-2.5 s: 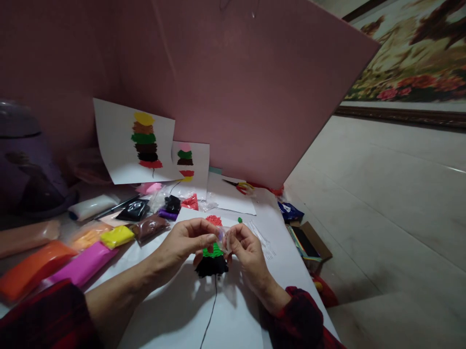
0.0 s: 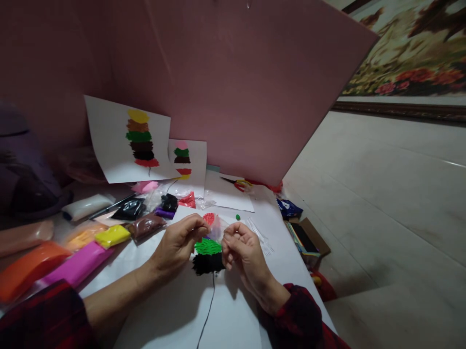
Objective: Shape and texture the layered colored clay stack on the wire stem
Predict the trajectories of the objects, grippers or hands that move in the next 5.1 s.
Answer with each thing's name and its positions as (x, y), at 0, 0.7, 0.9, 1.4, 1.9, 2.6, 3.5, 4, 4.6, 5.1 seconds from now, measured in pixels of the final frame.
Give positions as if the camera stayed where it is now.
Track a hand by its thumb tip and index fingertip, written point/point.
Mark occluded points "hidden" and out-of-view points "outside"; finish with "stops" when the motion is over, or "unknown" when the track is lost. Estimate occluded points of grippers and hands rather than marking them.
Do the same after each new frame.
small clear plastic bag: (214, 231) (217, 244) (216, 240) (211, 244) (217, 242) (218, 235) (214, 248) (217, 259) (218, 262) (214, 258)
left hand: (208, 226)/(208, 234) (218, 239)/(213, 238) (216, 233)/(207, 235) (218, 235)/(206, 236) (216, 239)/(208, 239) (213, 233)/(207, 233) (214, 238)/(209, 240) (217, 242)/(214, 242) (215, 248)/(208, 249) (215, 238)/(202, 236)
right hand: (225, 233)/(229, 235) (219, 235)/(224, 238) (221, 234)/(225, 238) (216, 242)/(221, 247) (219, 237)/(222, 243) (221, 233)/(229, 237) (219, 241)/(221, 247) (220, 240)/(221, 250) (217, 244)/(223, 253) (218, 241)/(223, 250)

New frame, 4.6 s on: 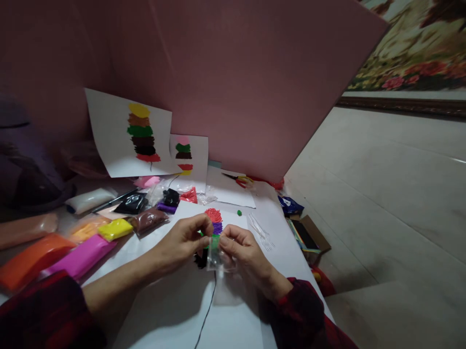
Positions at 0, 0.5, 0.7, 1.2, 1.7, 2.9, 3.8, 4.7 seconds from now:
small clear plastic bag: (219, 255) (215, 251) (215, 245) (213, 247) (217, 247) (219, 253) (218, 258) (215, 254)
left hand: (217, 242)/(209, 242) (217, 232)/(204, 230) (215, 227)/(206, 229) (216, 234)/(213, 238) (211, 233)/(215, 238) (221, 238)/(216, 244) (216, 239)/(212, 242) (217, 238)/(208, 235)

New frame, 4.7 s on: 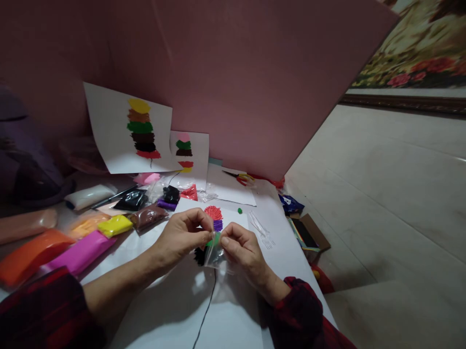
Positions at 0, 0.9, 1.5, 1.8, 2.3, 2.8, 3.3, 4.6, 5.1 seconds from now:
small clear plastic bag: (215, 251) (217, 242) (222, 238) (220, 236) (215, 222) (219, 226) (219, 224) (218, 231) (220, 234)
small green clay lump: (240, 210) (240, 210) (240, 210) (240, 210) (240, 210) (242, 212) (240, 218) (219, 229) (221, 234)
left hand: (217, 235)/(208, 232) (218, 226)/(212, 233) (211, 228)/(219, 232) (214, 228)/(215, 225) (208, 214)/(208, 219) (213, 221)/(215, 223) (212, 222)/(215, 223) (216, 231)/(221, 229) (215, 235)/(223, 236)
right hand: (221, 238)/(224, 246) (228, 228)/(227, 234) (226, 229)/(227, 231) (229, 226)/(232, 228) (251, 209)/(246, 206) (244, 214)/(239, 212) (244, 220)/(241, 219) (230, 233)/(220, 231) (231, 237)/(223, 239)

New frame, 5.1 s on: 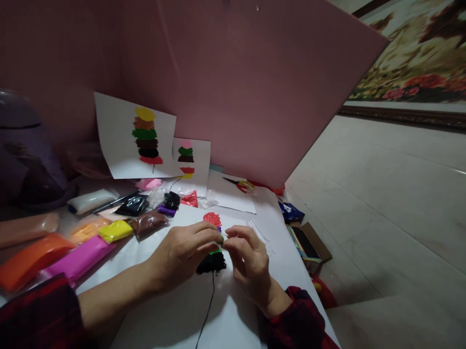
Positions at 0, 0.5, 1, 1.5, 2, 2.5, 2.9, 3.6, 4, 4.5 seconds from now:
small clear plastic bag: (220, 242) (218, 245) (217, 246) (218, 250) (222, 259) (215, 260) (207, 260) (208, 268) (204, 261) (204, 266)
small green clay lump: (221, 242) (222, 241) (218, 242) (218, 244) (218, 252) (217, 248) (211, 250) (212, 258) (209, 263) (208, 274)
left hand: (216, 243)/(223, 244) (215, 248)/(219, 250) (212, 243)/(214, 251) (214, 250)/(216, 255) (215, 249)/(220, 254) (214, 244)/(214, 248) (211, 239)/(213, 245) stops
right hand: (231, 245)/(223, 247) (233, 247)/(224, 248) (230, 246)/(224, 245) (228, 248)/(221, 254) (226, 245)/(226, 251) (221, 250)/(222, 249) (216, 257)/(220, 260) (217, 255)/(216, 262) (214, 261)/(213, 257) (208, 282)/(205, 275)

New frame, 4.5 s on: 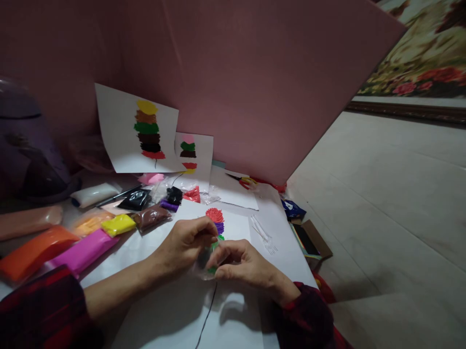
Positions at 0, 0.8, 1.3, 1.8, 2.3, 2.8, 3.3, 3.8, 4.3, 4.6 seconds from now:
small clear plastic bag: (207, 262) (216, 248) (217, 250) (215, 255) (214, 257) (213, 261) (213, 257) (213, 256) (212, 258) (212, 260)
small green clay lump: (212, 270) (218, 255) (218, 260) (215, 263) (213, 265) (212, 269) (208, 263) (209, 263) (208, 267) (209, 270)
left hand: (212, 235)/(213, 242) (212, 233)/(216, 231) (218, 234)/(219, 238) (218, 236)/(219, 241) stops
right hand: (212, 277)/(209, 270) (228, 234)/(229, 230) (227, 236)/(225, 238) (225, 238)/(224, 242) (223, 239)/(223, 242) (224, 240)/(224, 244) (221, 242)/(223, 244) (223, 242)/(225, 245) stops

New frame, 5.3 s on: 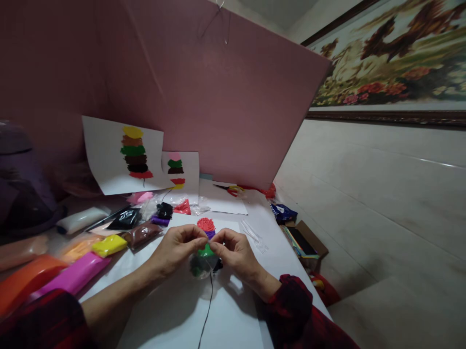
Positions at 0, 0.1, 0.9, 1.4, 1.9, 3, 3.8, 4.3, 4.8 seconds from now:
small clear plastic bag: (203, 261) (204, 260) (206, 262) (206, 263) (210, 263) (209, 262) (211, 260) (206, 254) (203, 249)
left hand: (211, 240)/(207, 244) (211, 241)/(207, 244) (210, 240)/(204, 249) (210, 244)/(207, 247) (213, 245)/(209, 247) (212, 244)/(208, 249) (213, 244)/(209, 251) (206, 234)/(203, 243) (203, 229)/(199, 241)
right hand: (210, 244)/(212, 248) (209, 244)/(212, 248) (211, 245)/(214, 253) (212, 245)/(214, 252) (212, 243)/(214, 248) (214, 242)/(216, 249) (215, 244)/(216, 251) (219, 236)/(218, 247) (218, 235)/(219, 246)

